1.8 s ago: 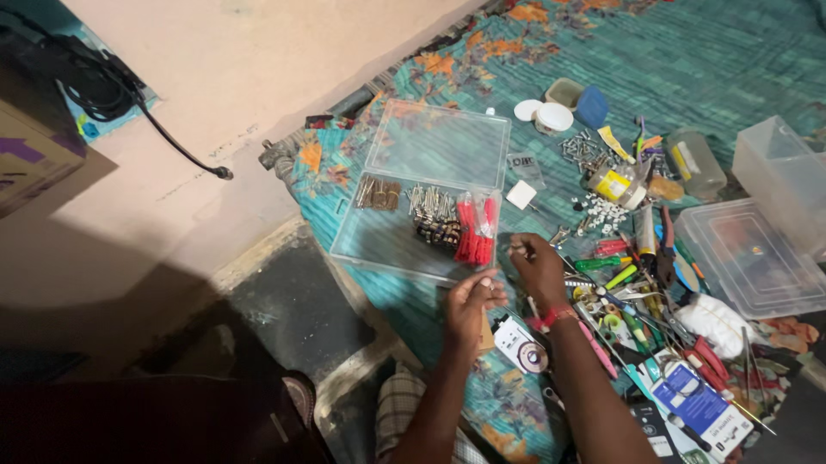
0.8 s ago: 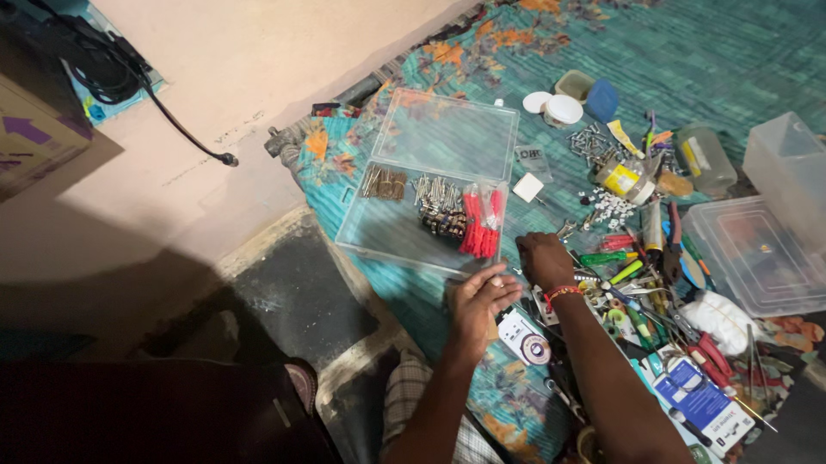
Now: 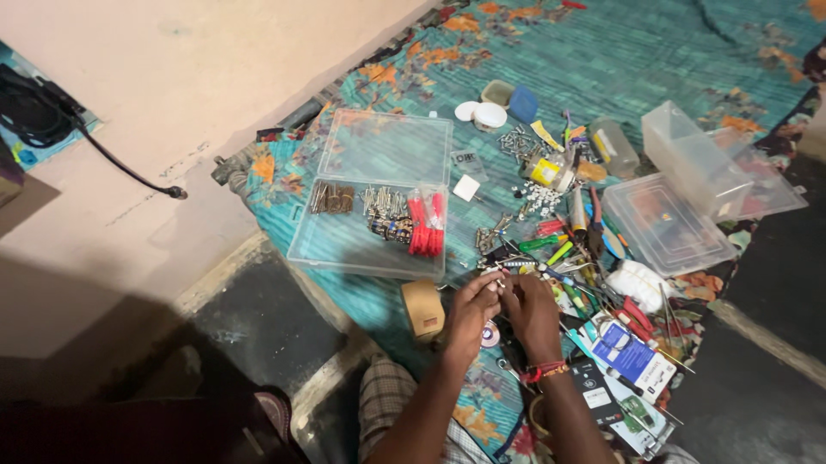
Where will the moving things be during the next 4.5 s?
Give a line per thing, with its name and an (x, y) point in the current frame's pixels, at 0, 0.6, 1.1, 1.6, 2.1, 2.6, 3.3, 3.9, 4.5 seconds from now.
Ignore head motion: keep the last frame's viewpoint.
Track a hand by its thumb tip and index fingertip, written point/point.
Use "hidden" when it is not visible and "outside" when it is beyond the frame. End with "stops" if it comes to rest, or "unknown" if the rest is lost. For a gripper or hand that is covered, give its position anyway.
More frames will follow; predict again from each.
bunch of metal screws: (498, 282) (493, 283) (484, 276) (483, 282) (476, 276) (490, 281) (470, 279) (485, 284) (486, 288)
left hand: (495, 286)/(503, 275) (491, 284)/(496, 274) (484, 278)/(486, 267) (480, 282)/(483, 272) (468, 272)/(476, 267) (485, 281)/(492, 273) (475, 277)/(474, 270) (477, 274)/(483, 274) (483, 276)/(486, 274)
right hand: (503, 288)/(509, 281) (513, 268)/(515, 264) (486, 259)/(489, 258) (480, 278)/(484, 277) (503, 256)/(505, 255) (494, 285)/(498, 281) (506, 284)/(505, 275) (497, 287)/(494, 281) (510, 288)/(510, 274)

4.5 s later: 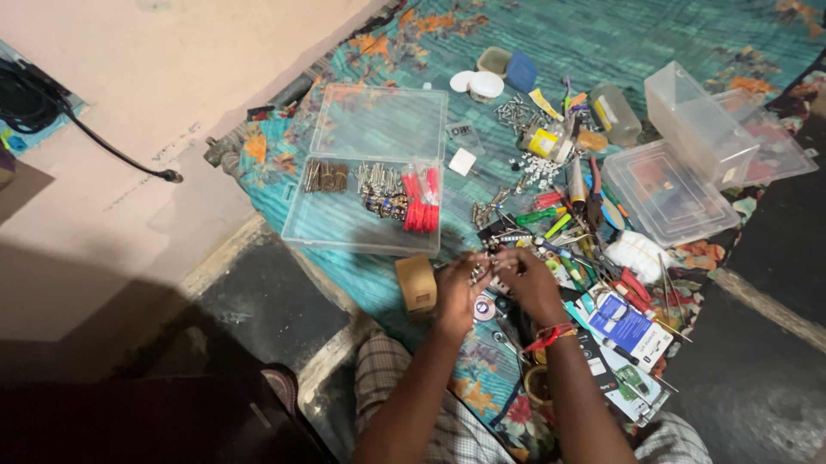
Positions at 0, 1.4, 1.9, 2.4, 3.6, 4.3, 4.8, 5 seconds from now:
left hand: (473, 261)/(476, 258) (477, 267)/(482, 262) (477, 266)/(487, 269) (464, 261)/(475, 263) (459, 260)/(466, 261) (449, 259)/(465, 259) (464, 262)/(471, 263) (460, 261)/(471, 263)
right hand: (501, 272)/(501, 257) (503, 275)/(505, 269) (511, 262)/(513, 257) (491, 243)/(493, 235) (496, 248)/(498, 243) (486, 270)/(481, 253) (503, 252)/(500, 245) (489, 247)/(487, 241)

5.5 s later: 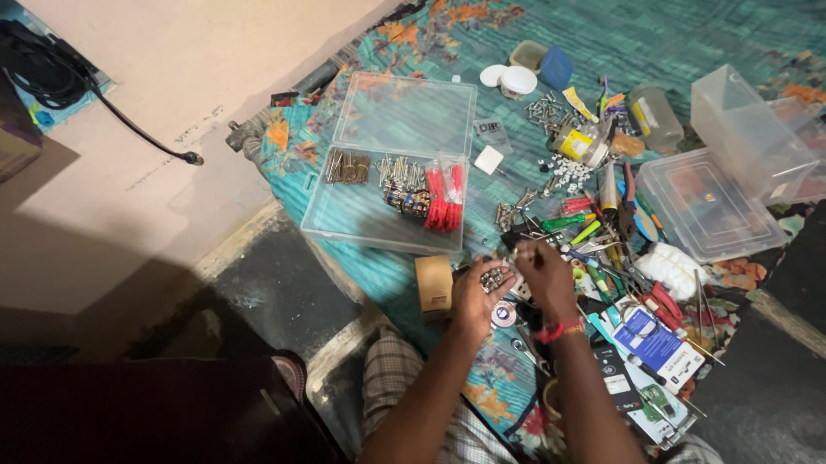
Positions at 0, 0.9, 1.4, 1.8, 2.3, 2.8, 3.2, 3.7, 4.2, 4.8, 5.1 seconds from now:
bunch of metal screws: (493, 278) (506, 285) (537, 303) (548, 294) (542, 292) (547, 299) (545, 296) (557, 301) (547, 308) (549, 308) (550, 301)
left hand: (476, 259)/(497, 265) (502, 270)/(508, 269) (536, 290)/(544, 280) (551, 300)/(552, 276) (552, 296)/(548, 280) (543, 290)/(541, 281) (547, 297)/(542, 285) (553, 297)/(554, 287) (543, 289)/(551, 285) (545, 294)/(547, 289) (540, 290)/(540, 286)
right hand: (518, 259)/(521, 249) (523, 290)/(523, 282) (546, 307)/(549, 292) (562, 308)/(563, 296) (575, 307)/(574, 301) (549, 316)/(558, 304) (548, 316)/(557, 304) (576, 309)/(572, 299) (562, 311)/(564, 304) (551, 315)/(558, 304) (574, 315)/(580, 308)

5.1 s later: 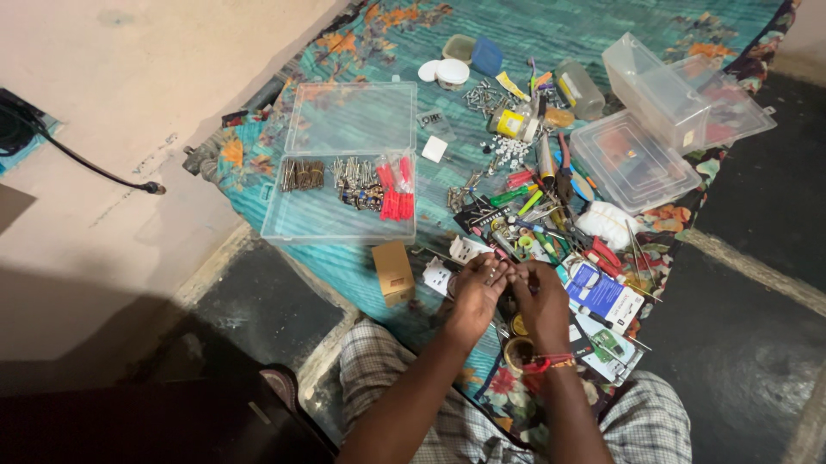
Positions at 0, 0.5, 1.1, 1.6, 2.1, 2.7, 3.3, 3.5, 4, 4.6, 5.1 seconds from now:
bunch of metal screws: (497, 269) (493, 269) (493, 270) (493, 279) (503, 273) (484, 265) (497, 273) (512, 281) (545, 299) (552, 306) (537, 303)
left hand: (489, 262)/(489, 259) (484, 261)/(488, 256) (480, 259)/(494, 259) (479, 255)/(503, 258) (503, 270)/(506, 263) (485, 260)/(486, 257) (502, 266)/(503, 262) (516, 272)/(519, 267) (558, 292)/(561, 290) (560, 298)/(563, 297) (552, 289)/(557, 289)
right hand: (515, 277)/(520, 270) (487, 283)/(492, 269) (505, 278)/(507, 272) (500, 272)/(500, 266) (523, 262)/(518, 255) (503, 235)/(501, 229) (548, 253)/(543, 256) (568, 263)/(563, 264) (575, 291)/(569, 293) (577, 297)/(568, 301) (589, 298)/(575, 280)

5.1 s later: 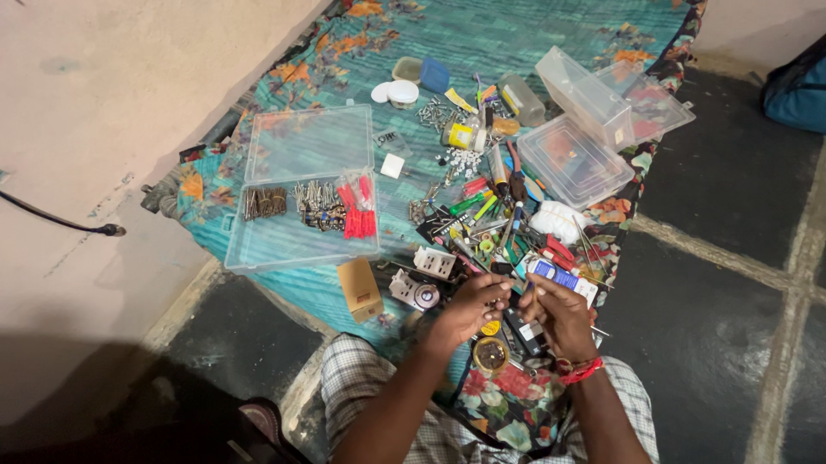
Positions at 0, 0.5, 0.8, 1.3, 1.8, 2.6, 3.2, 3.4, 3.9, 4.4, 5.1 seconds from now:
bunch of metal screws: (494, 300) (502, 291) (503, 292) (491, 295) (483, 290) (482, 289) (488, 279) stops
left hand: (506, 286)/(511, 286) (519, 302)/(510, 263) (517, 306)/(511, 261) (490, 282)/(491, 274) (476, 275)/(482, 272) (469, 273)/(484, 275) (486, 284)/(493, 266) (487, 283)/(492, 265) (476, 275)/(485, 262) (486, 281)/(488, 267) (493, 284)/(487, 265)
right hand: (538, 290)/(524, 275) (514, 303)/(519, 281) (514, 303)/(514, 279) (511, 310)/(507, 281) (483, 304)/(492, 274) (484, 299)/(495, 275) (489, 289)/(501, 270) (489, 290)/(499, 271) (490, 294)/(501, 272) (483, 294)/(489, 270) (491, 299)/(500, 275)

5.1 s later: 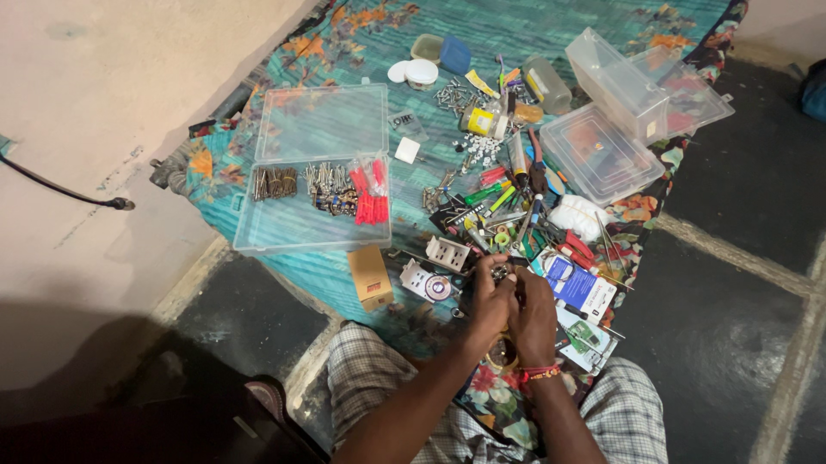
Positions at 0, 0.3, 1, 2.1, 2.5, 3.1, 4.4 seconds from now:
right hand: (510, 293)/(521, 268) (514, 289)/(523, 266) (503, 297)/(521, 262) (537, 283)/(535, 264) (514, 293)/(523, 260) (510, 299)/(520, 258) (502, 299)/(513, 264)

